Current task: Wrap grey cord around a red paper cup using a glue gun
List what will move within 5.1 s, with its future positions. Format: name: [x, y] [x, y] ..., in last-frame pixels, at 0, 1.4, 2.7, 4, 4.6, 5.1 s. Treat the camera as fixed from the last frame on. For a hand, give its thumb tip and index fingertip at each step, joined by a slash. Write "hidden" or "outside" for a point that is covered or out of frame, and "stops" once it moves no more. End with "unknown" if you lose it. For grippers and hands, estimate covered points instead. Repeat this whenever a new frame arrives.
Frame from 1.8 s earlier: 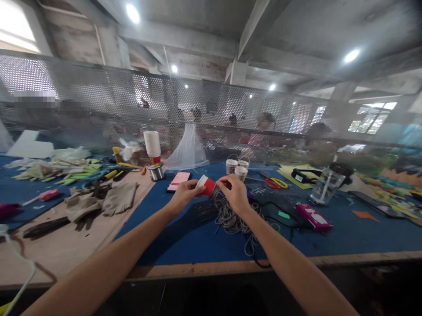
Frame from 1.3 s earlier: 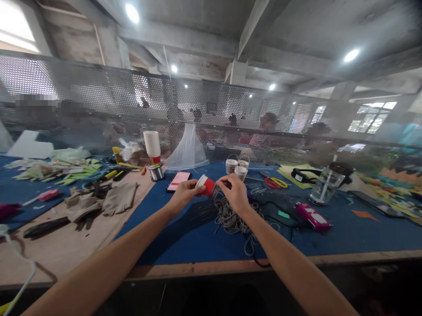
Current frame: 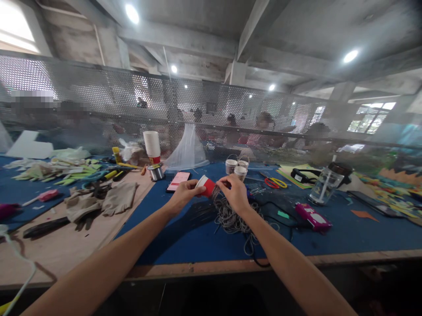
blue glue gun: hidden [246, 190] hidden [240, 184] [244, 170] [240, 174]
tangled grey cord: [231, 216] [231, 216] [239, 217] stops
right hand: [219, 182]/[220, 184] [220, 180]/[219, 184] [224, 193]/[222, 183] [245, 187]/[248, 192] [242, 178]/[244, 173] [239, 182]/[241, 177]

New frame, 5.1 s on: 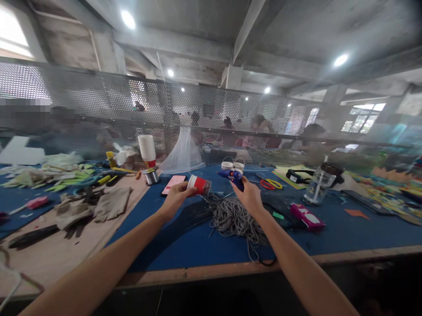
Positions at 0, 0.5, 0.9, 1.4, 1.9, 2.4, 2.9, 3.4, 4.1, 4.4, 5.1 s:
blue glue gun: [235, 176] [234, 178] [230, 179] [226, 188] [224, 189] [225, 189] stops
right hand: [234, 184]/[236, 179] [233, 185]/[234, 180] [228, 186]/[229, 190] [221, 194]/[224, 193] [220, 196]/[224, 195] [221, 196]/[224, 195] [221, 195]/[225, 195] [221, 195]/[225, 195] [222, 194]/[225, 194] [222, 194]/[225, 192] [223, 192]/[226, 190]

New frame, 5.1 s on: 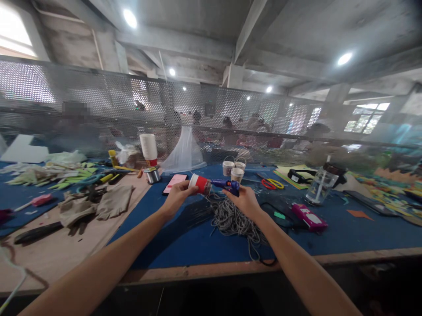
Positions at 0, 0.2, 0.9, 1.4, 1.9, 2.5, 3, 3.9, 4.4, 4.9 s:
blue glue gun: [229, 186] [229, 186] [227, 189] [226, 189] [228, 187] [228, 180] [232, 180] [235, 189] [242, 191] [242, 191]
right hand: [225, 192]/[227, 189] [225, 192]/[227, 189] [222, 195]/[226, 195] [223, 196]/[225, 195] [223, 193]/[227, 194] [229, 186]/[231, 190] [234, 182]/[237, 189] [242, 189]/[247, 190] [209, 195]/[209, 187] [214, 182]/[213, 185]

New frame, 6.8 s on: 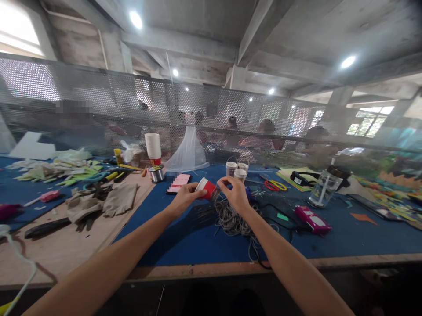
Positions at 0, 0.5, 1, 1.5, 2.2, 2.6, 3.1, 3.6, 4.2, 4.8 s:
blue glue gun: [249, 191] [249, 191] [249, 191] [249, 191] [249, 191] [249, 191] [249, 191] [249, 191] [239, 190] [241, 183]
tangled grey cord: [231, 219] [232, 218] [232, 218] [232, 219] [233, 219] [233, 219] [232, 219] [232, 219] [241, 218] [241, 218]
left hand: [207, 191]/[207, 193] [208, 192]/[207, 194] [207, 192]/[208, 193] [208, 194]/[208, 195] [205, 186]/[208, 190] [205, 188]/[208, 190] [205, 186]/[208, 188] [201, 183]/[206, 185] [201, 182]/[204, 182] [199, 182]/[203, 181]
right hand: [220, 182]/[219, 185] [220, 183]/[219, 185] [220, 184]/[219, 187] [219, 186]/[220, 189] [220, 184]/[217, 186] [220, 184]/[218, 186] [220, 183]/[218, 185] [219, 183]/[216, 188] [246, 191]/[248, 192] [245, 187]/[247, 193]

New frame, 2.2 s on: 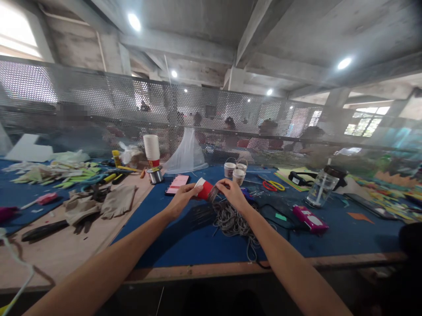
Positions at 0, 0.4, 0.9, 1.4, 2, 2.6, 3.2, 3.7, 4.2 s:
red paper cup with white rim: [206, 190] [206, 191] [205, 190] [202, 186] [202, 185] [201, 184] stops
blue glue gun: [245, 192] [245, 192] [245, 192] [245, 192] [238, 190] [239, 184] [241, 170] [231, 179] [227, 186]
left hand: [203, 187]/[207, 191] [203, 189]/[206, 191] [203, 187]/[207, 189] [200, 184]/[204, 186] [199, 183]/[203, 183] [198, 183]/[201, 182] stops
right hand: [218, 184]/[216, 187] [218, 184]/[216, 187] [218, 184]/[216, 186] [217, 184]/[214, 189] [244, 191]/[247, 192] [243, 188]/[246, 193] [242, 178]/[243, 177] [227, 187]/[226, 189] [222, 194]/[224, 195]

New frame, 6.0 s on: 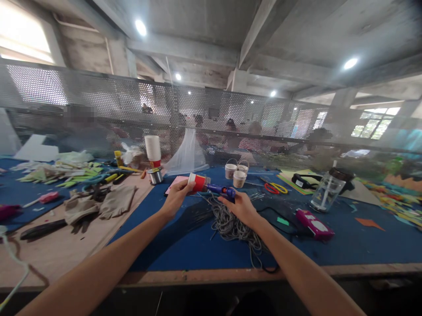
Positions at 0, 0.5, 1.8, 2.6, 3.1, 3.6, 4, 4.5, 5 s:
blue glue gun: [224, 191] [224, 191] [225, 190] [227, 189] [225, 191] [225, 192] [229, 185] [233, 179] [236, 184]
right hand: [220, 198]/[225, 201] [220, 198]/[225, 201] [221, 197]/[226, 200] [222, 196]/[227, 199] [221, 197]/[226, 200] [221, 198]/[225, 200] [224, 193]/[226, 192] [233, 185]/[233, 190] [240, 186]/[243, 197]

